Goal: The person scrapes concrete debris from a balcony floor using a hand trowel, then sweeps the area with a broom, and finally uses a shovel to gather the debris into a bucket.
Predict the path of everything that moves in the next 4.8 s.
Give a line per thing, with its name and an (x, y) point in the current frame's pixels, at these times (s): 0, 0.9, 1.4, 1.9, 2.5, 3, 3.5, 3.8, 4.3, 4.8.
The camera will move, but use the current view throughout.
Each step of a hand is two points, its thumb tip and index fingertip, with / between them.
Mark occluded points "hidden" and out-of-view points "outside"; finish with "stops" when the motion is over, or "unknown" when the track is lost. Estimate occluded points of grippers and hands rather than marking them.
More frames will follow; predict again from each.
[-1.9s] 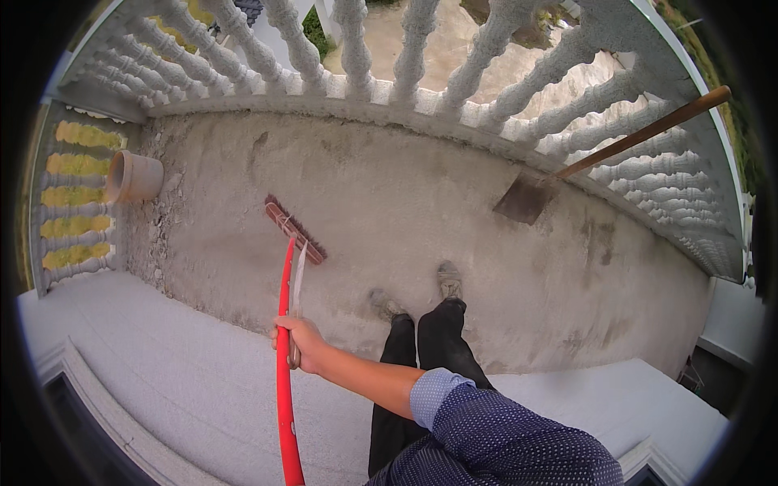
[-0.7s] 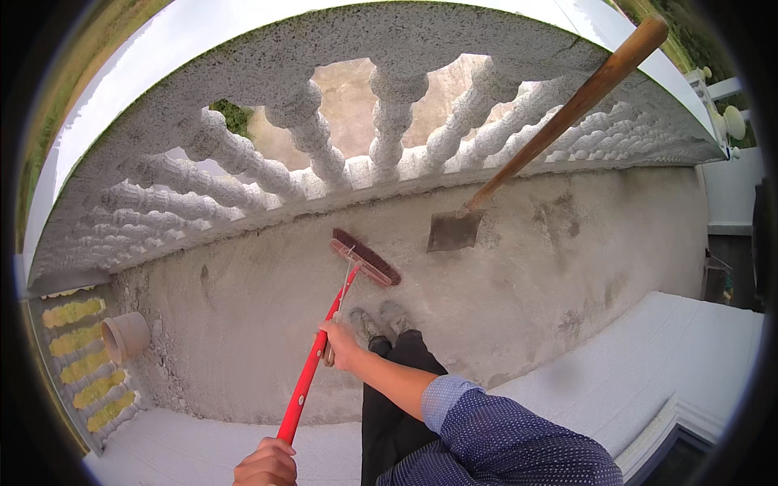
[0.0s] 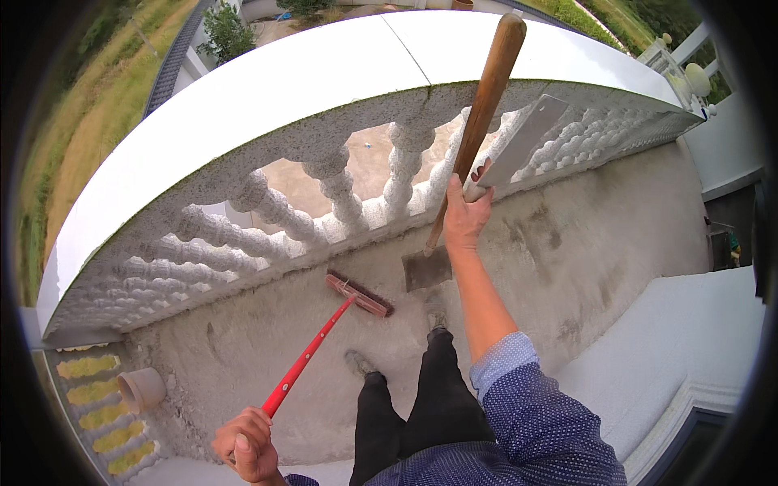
red-handled broom: (315, 344) (380, 285) (418, 272) (501, 217) (322, 312) (345, 327) (233, 348) (225, 340) (287, 328) (171, 392)
wooden-handled shovel: (456, 182) (563, 187) (561, 182) (556, 195) stops
metal hand trowel: (508, 152) (612, 154) (609, 145) (475, 280) (312, 324) (375, 321) (251, 350) (255, 349) (328, 312) (192, 389)
left hand: (247, 438)/(258, 455) (278, 372)/(300, 408) (317, 398)/(343, 438) (508, 320)/(472, 366) (307, 434)/(322, 452) (285, 467)/(297, 475) (212, 445)/(228, 459) (196, 481)/outside (229, 424)/(247, 437) outside
right hand: (453, 180)/(478, 171) (579, 157)/(583, 153) (582, 151)/(585, 152) (457, 288)/(457, 283) (310, 352)/(306, 341) (356, 347)/(356, 336) (255, 374)/(255, 369) (256, 378)/(258, 375) (322, 342)/(323, 340) (205, 412)/(206, 410)

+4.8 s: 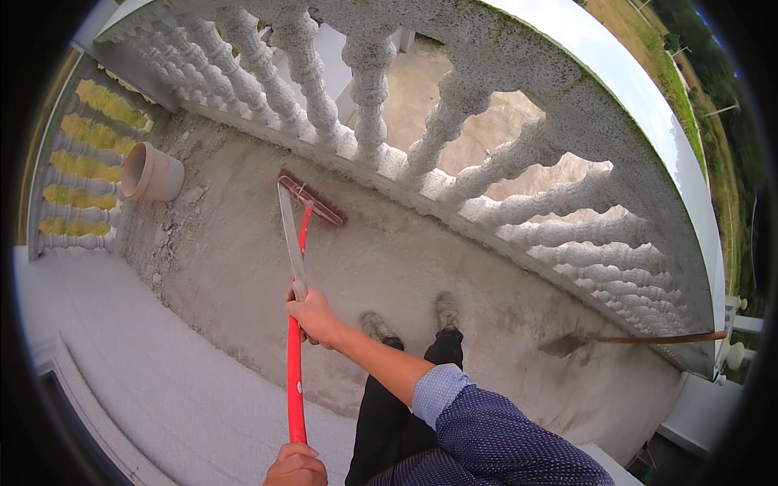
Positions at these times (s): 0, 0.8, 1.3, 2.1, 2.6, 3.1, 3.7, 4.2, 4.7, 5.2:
red-handled broom: (299, 265) (274, 297) (363, 296) (287, 226) (224, 280) (216, 313) (179, 304) (242, 338) (175, 294) (268, 245)
metal hand trowel: (297, 265) (289, 293) (386, 287) (317, 246) (258, 272) (272, 309) (216, 295) (296, 327) (207, 291) (328, 252)
left hand: outside (256, 459)/(259, 466) outside (207, 471)/(219, 462) (162, 392)/(174, 409) (130, 453)/(140, 448) (153, 425)/(150, 431) (149, 461)/(154, 459) (156, 429)/(149, 434) (127, 343)/(139, 361)
right hand: (295, 308)/(295, 304) (278, 320)/(281, 316) (364, 313)/(370, 310) (299, 280)/(305, 276) (251, 301)/(254, 300) (251, 331)/(258, 328) (206, 319)/(211, 314) (273, 347)/(279, 346) (195, 314)/(200, 310) (302, 280)/(310, 276)

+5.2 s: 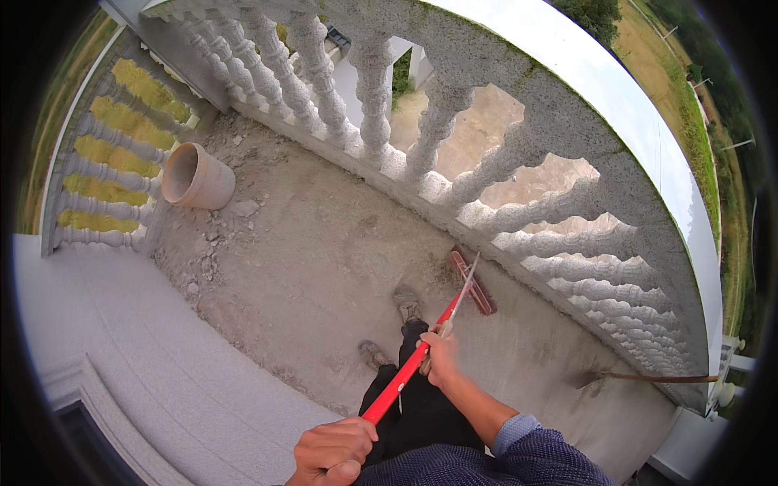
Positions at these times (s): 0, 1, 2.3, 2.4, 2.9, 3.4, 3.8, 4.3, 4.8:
red-handled broom: (440, 323) (342, 290) (278, 385) (275, 374) (324, 423) (365, 437) outside (430, 478) (337, 429)
metal hand trowel: (453, 313) (386, 269) (303, 362) (296, 351) (341, 382) (367, 390) (434, 443) (442, 453) (327, 399)
left hand: (368, 463)/(357, 466) (299, 426)/(302, 440) outside (336, 485)/(341, 478) outside outside outside (507, 480)/outside (459, 453)/(451, 452)
right hand: (427, 336)/(434, 333) (364, 300)/(368, 294) (319, 387)/(316, 380) (312, 372)/(308, 365) (363, 401)/(355, 393) (392, 403)/(382, 398) (444, 448)/(441, 447) (452, 457)/(452, 455) (349, 398)/(341, 397)

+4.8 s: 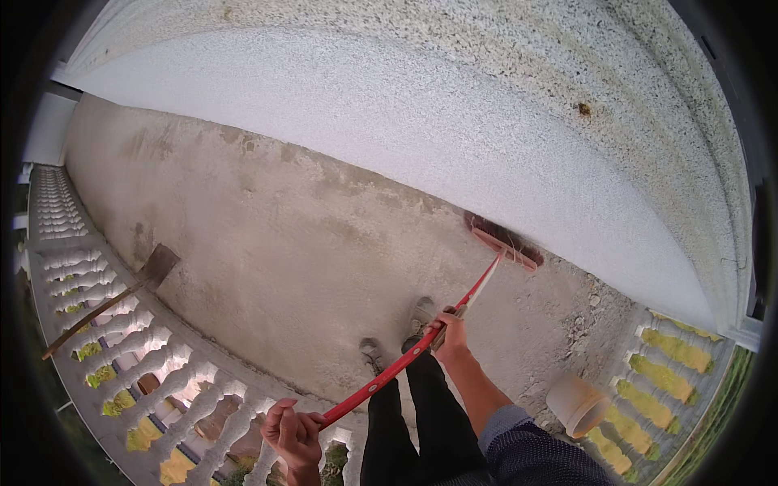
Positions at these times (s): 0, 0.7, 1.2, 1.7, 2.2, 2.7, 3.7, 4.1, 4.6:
red-handled broom: (452, 313) (333, 307) (448, 331) (370, 361) (507, 357) (543, 382) (572, 364) (522, 333) (548, 373)
metal hand trowel: (462, 306) (351, 278) (471, 305) (363, 336) (476, 341) (528, 361) (561, 353) (485, 314) (540, 360)
left hand: (282, 409)/(293, 403) (224, 451)/(228, 442) (297, 415)/(305, 407) outside outside outside (468, 429)/(478, 416) outside (453, 413)/(461, 403)
right hand: (434, 316)/(444, 311) (336, 294)/(343, 288) (443, 313)/(451, 309) (339, 349)/(344, 346) (456, 350)/(459, 348) (498, 369)/(503, 369) (538, 354)/(544, 355) (464, 332)/(468, 329) (519, 357)/(525, 358)

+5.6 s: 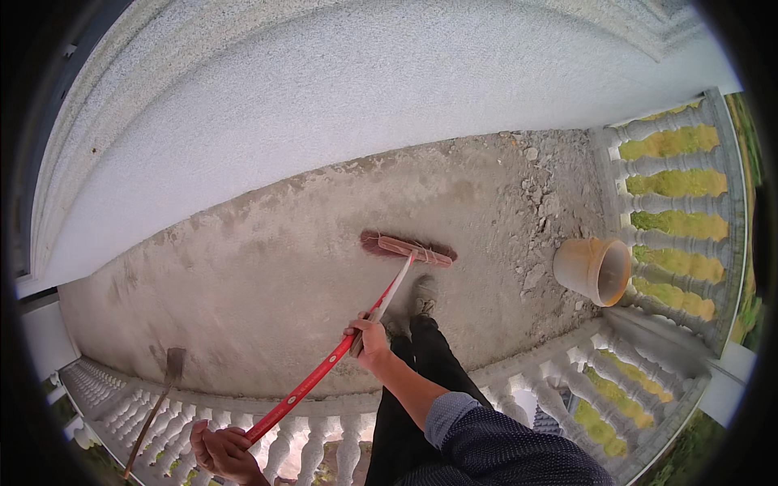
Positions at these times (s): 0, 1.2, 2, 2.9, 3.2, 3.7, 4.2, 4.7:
red-handled broom: (371, 316) (439, 286) (440, 233) (289, 316) (338, 330) (403, 324) (449, 312) (483, 385)
metal hand trowel: (382, 306) (447, 278) (450, 225) (282, 315) (345, 324) (411, 319) (454, 309) (453, 369)
left hand: (195, 435)/(219, 452) (251, 388)/(255, 376) (241, 315)/(247, 300) (169, 439)/(167, 433) (195, 428)/(189, 420) (271, 416)/(266, 410) (296, 407)/(287, 402) (420, 443)/(445, 426)
right hand: (347, 322)/(358, 318) (409, 296)/(418, 292) (411, 235)/(421, 233) (251, 330)/(260, 328) (304, 335)/(312, 334) (373, 329)/(382, 326) (418, 314)/(424, 313) (434, 357)/(437, 357)

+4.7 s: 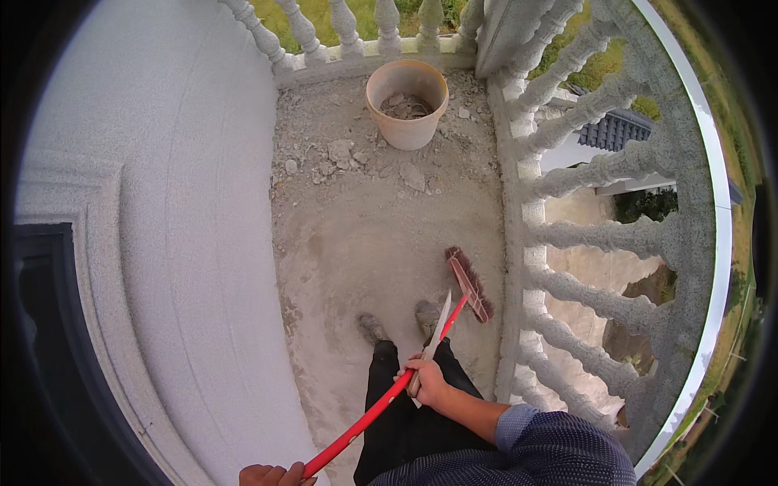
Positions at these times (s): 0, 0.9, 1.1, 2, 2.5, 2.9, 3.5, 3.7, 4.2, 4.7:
red-handled broom: (427, 350) (363, 271) (358, 278) (396, 287) (493, 290) (520, 266) (531, 250) (530, 261) (513, 231) (410, 177)
metal hand trowel: (433, 343) (353, 260) (339, 260) (377, 269) (473, 288) (479, 263) (487, 253) (494, 272) (469, 247) (393, 200)
left hand: (305, 485)/(295, 475) (295, 450)/(266, 442) (284, 485)/(259, 473) outside/(274, 479) (446, 370)/(418, 380) (534, 449)/(485, 448) (602, 377)/(527, 391) (555, 306)/(503, 335) (560, 415)/(469, 417) (390, 276)/(332, 289)
right hand: (405, 364)/(410, 358) (326, 265)/(333, 260) (312, 266)/(320, 260) (348, 271)/(355, 267) (446, 284)/(451, 285) (447, 264)/(454, 266) (461, 249)/(465, 251) (468, 259)/(472, 261) (439, 247)/(445, 249) (365, 212)/(370, 213)

